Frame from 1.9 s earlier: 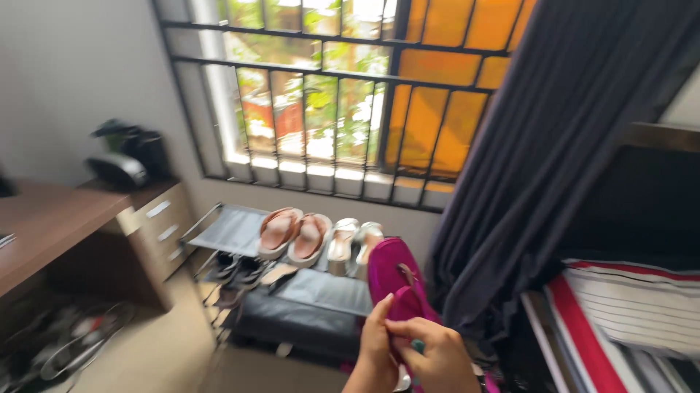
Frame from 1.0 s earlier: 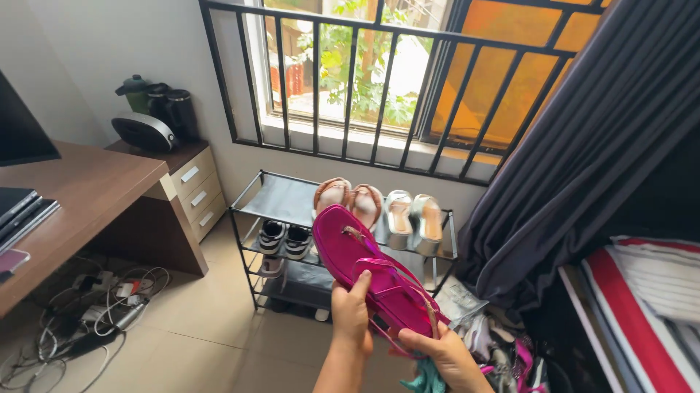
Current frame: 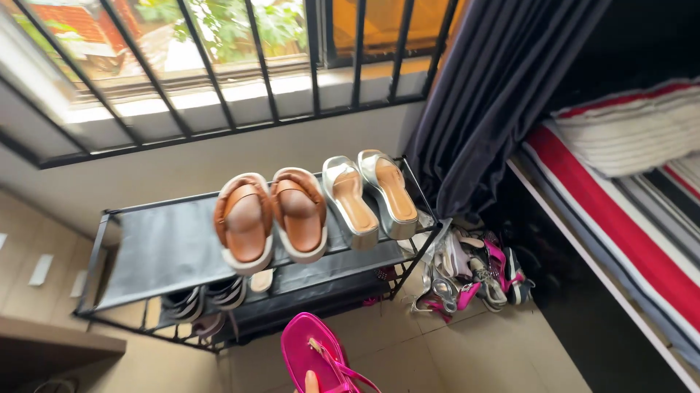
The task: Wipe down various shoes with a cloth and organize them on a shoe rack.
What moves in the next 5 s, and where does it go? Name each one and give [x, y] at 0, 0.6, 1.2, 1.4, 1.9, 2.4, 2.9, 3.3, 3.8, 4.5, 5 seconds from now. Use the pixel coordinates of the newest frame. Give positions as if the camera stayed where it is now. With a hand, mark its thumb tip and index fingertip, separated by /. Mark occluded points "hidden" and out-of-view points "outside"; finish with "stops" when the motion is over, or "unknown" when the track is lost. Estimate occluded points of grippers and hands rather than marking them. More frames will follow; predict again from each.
magenta flat thong sandal: [365, 374] [372, 342] [381, 311] [380, 303] [371, 298] [373, 293] [378, 296] [374, 298] [371, 299] [394, 280] hidden
teal cleaning cloth: hidden hidden [375, 353] [372, 331] [360, 312] [359, 302] [366, 309] [366, 309] [362, 314] [436, 329] [454, 306]

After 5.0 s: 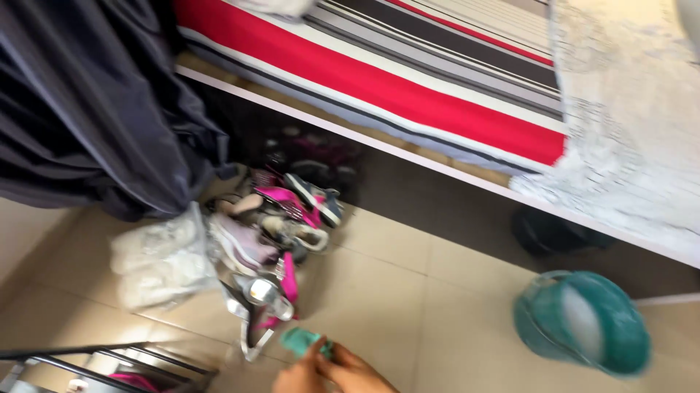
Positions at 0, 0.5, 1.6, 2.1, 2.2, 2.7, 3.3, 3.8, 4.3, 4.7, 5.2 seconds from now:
teal cleaning cloth: [304, 343] [338, 329] hidden hidden hidden hidden hidden hidden hidden hidden hidden
left hand: [319, 369]/[320, 341] [285, 374]/[290, 365] unknown
right hand: [328, 358]/[321, 347] [349, 328]/[340, 318] unknown

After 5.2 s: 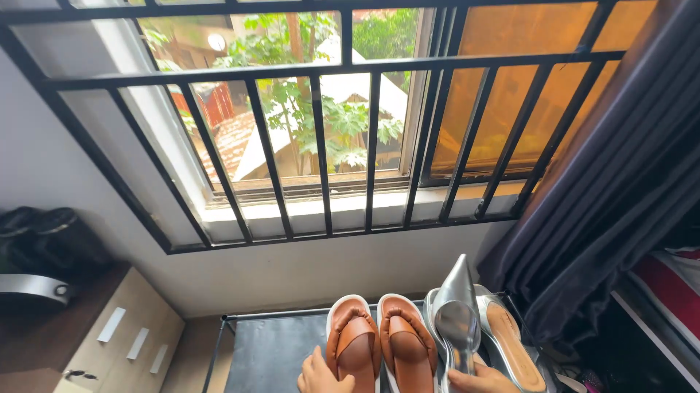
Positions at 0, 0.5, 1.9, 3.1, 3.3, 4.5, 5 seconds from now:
silver pointed slingback heel: [457, 317] [486, 326] [429, 307] [490, 351] [453, 339] [421, 341] [418, 343]
brown sandal with white sole: [353, 344] [363, 346] [273, 339] [257, 325] stops
brown sandal with white sole: [407, 344] [407, 344] [407, 344] [363, 338] [333, 349] [312, 333] [312, 333]
left hand: [343, 373]/[323, 349] [343, 365]/[336, 344] [262, 340]/[250, 328] [348, 337]/[337, 321] [315, 342]/[305, 328] unknown
right hand: [454, 374]/[444, 364] [465, 368]/[464, 359] [417, 341]/[417, 343] outside [450, 386]/[451, 386] [441, 368]/[441, 373] [436, 364]/[439, 362]

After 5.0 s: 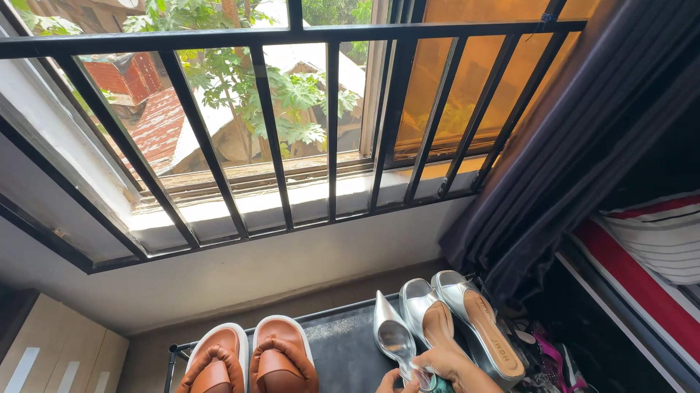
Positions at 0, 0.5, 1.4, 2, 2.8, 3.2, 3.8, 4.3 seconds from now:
teal cleaning cloth: [440, 385] [439, 382] outside hidden hidden outside outside outside
silver pointed slingback heel: [395, 338] [394, 336] [394, 340] hidden hidden [385, 337] [380, 347] [380, 347]
silver block-heel mule: [428, 318] [428, 318] [428, 318] [426, 318] [418, 319] [419, 320] [418, 341] [418, 341]
right hand: [415, 358]/[418, 354] [412, 352]/[413, 363] [419, 364]/[426, 384] [443, 374]/[462, 356] [424, 385]/[447, 367] [425, 388]/[453, 340] [464, 344]/[477, 348] outside

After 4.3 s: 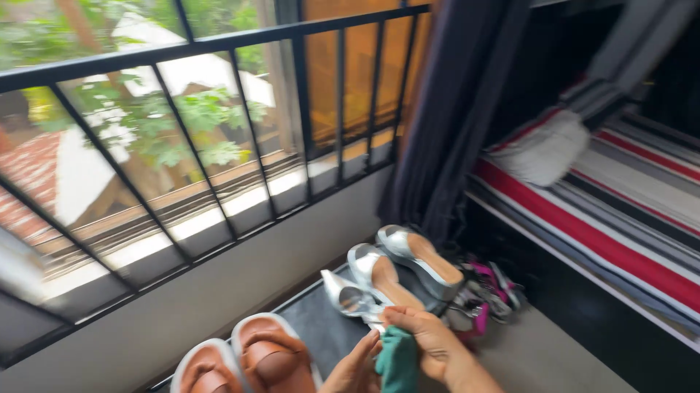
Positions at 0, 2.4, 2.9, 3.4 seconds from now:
teal cleaning cloth: [398, 360] hidden hidden [522, 257]
silver pointed slingback heel: hidden [415, 291] [467, 217] [581, 170]
left hand: [375, 334]/[395, 333] [419, 297]/[415, 298] [495, 234]/[485, 239] [594, 172]/[568, 180]

